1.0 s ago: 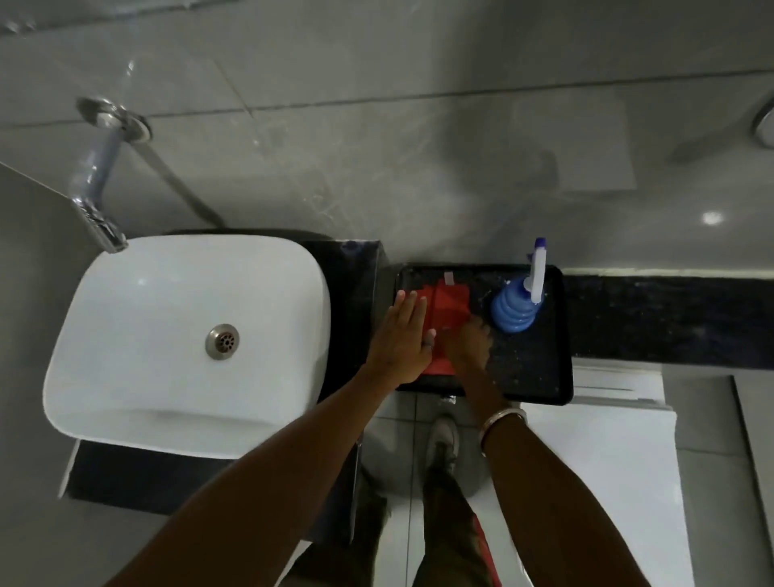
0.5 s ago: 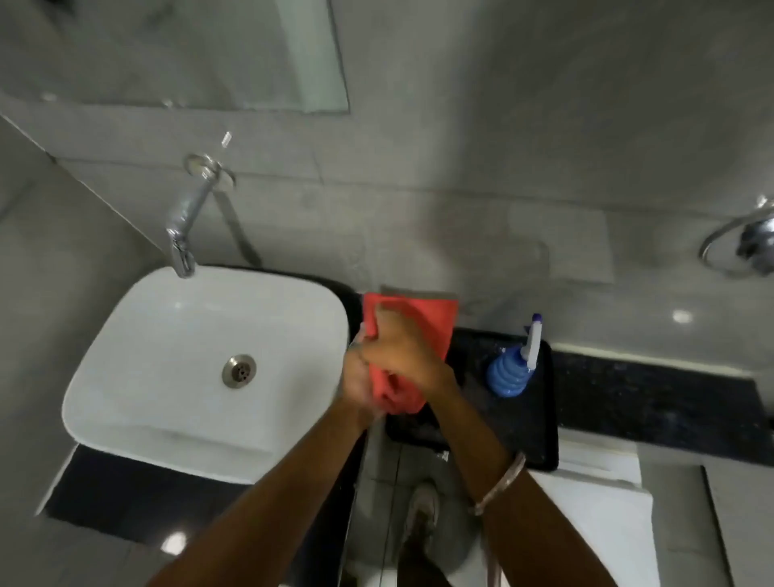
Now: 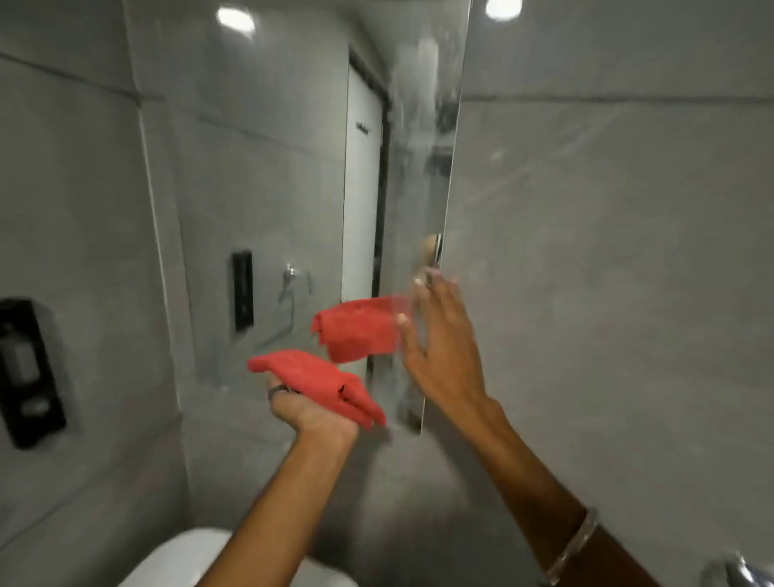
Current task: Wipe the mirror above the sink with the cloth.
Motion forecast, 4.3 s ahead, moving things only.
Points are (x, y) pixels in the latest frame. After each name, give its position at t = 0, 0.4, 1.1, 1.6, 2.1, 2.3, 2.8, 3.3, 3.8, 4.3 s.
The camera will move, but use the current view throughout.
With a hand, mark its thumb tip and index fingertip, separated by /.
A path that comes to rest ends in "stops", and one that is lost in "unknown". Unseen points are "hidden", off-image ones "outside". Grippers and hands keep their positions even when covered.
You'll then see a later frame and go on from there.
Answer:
red cloth: (319, 384) (320, 127) (357, 133) (404, 199) (390, 81) (404, 166) (390, 411) (381, 157) (235, 67) (211, 124)
left hand: (276, 363)/(322, 349) (340, 95)/(302, 66) (397, 153)/(391, 93) (442, 227)/(443, 172) (434, 81)/(413, 19) (445, 185)/(435, 132) (395, 437)/(425, 419) (412, 187)/(422, 127) (256, 40)/outside (224, 107)/(194, 67)
right hand: (404, 314)/(420, 277) (476, 156)/(505, 103) (492, 184)/(525, 131) (492, 195)/(518, 143) (477, 188)/(513, 134) (479, 206)/(510, 158) (473, 294)/(493, 248) (471, 162)/(490, 114) (412, 134)/(428, 76) (412, 141)/(427, 81)

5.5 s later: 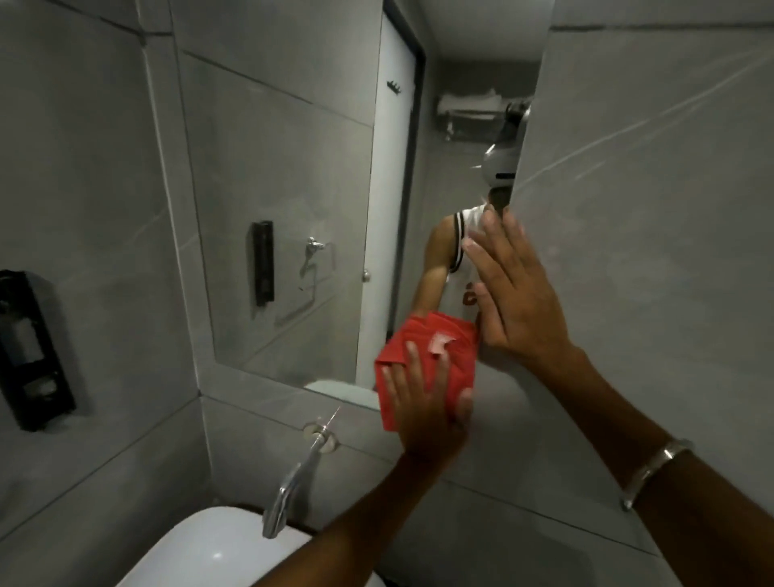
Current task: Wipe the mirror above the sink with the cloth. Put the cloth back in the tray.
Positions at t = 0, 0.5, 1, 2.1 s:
red cloth: (426, 369) (494, 58) (466, 255) outside
left hand: (463, 380)/(436, 339) (565, 54)/outside (510, 280)/(487, 218) outside
right hand: (481, 277)/(478, 231) (574, 228)/(586, 180) (571, 296)/(586, 249) outside

